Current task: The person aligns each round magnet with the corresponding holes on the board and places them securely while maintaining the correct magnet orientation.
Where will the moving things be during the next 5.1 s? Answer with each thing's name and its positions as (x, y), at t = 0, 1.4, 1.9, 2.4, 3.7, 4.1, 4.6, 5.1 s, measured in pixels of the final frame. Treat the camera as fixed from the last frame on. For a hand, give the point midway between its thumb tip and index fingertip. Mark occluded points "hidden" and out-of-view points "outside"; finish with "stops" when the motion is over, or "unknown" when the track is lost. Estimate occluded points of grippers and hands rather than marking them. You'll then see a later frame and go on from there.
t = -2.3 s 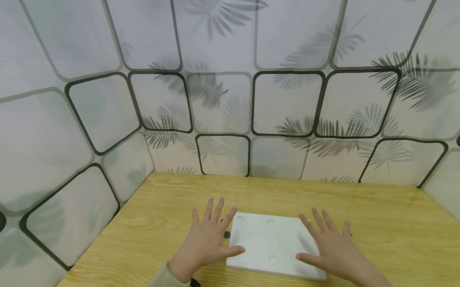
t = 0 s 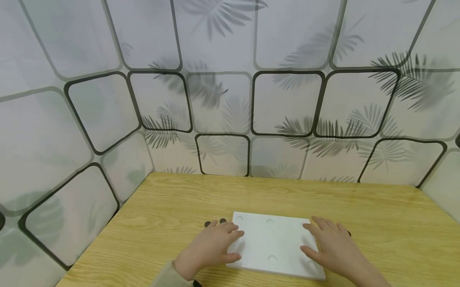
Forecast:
left hand: (242, 245) (240, 255) stops
right hand: (301, 237) (301, 238) (300, 239) (301, 234) (307, 233) (311, 233) (316, 235) (322, 235)

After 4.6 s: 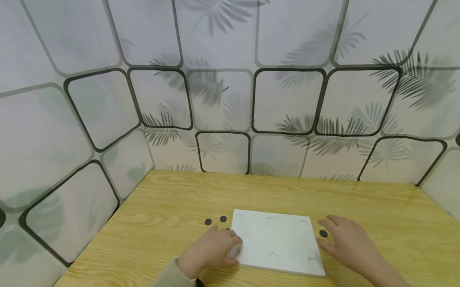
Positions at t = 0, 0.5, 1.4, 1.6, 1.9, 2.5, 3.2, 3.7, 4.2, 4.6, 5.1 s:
right hand: (316, 233) (322, 232) (324, 234) (324, 234) (325, 235) (323, 236) (324, 243) (327, 247) stops

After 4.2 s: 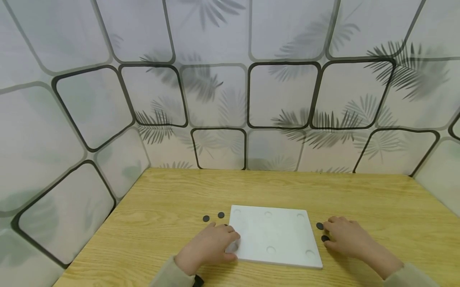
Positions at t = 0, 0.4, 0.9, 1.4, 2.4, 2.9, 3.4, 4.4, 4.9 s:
round black magnet: (325, 238) (325, 238) (325, 238) (326, 241) (326, 242) (321, 241) (316, 242) (309, 247) (308, 249)
right hand: (324, 240) (324, 240) (324, 240) (329, 244) (327, 247) (322, 242) (317, 244) (310, 249) (311, 250)

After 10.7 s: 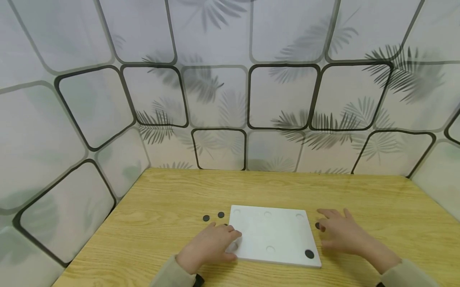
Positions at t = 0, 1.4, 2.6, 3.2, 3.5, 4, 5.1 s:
right hand: (321, 240) (321, 231) (319, 227) (320, 229) (320, 228) (320, 229) (317, 225)

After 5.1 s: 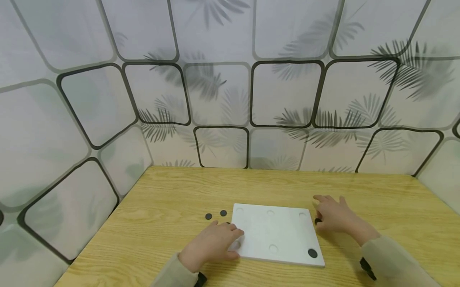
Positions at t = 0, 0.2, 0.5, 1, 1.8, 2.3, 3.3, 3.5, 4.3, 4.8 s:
round black magnet: (318, 221) (315, 219) (314, 218) (309, 216) (302, 215) stops
right hand: (320, 224) (319, 222) (316, 220) (311, 217) (304, 216) (303, 217) (307, 217) (309, 217) (317, 219) (322, 220)

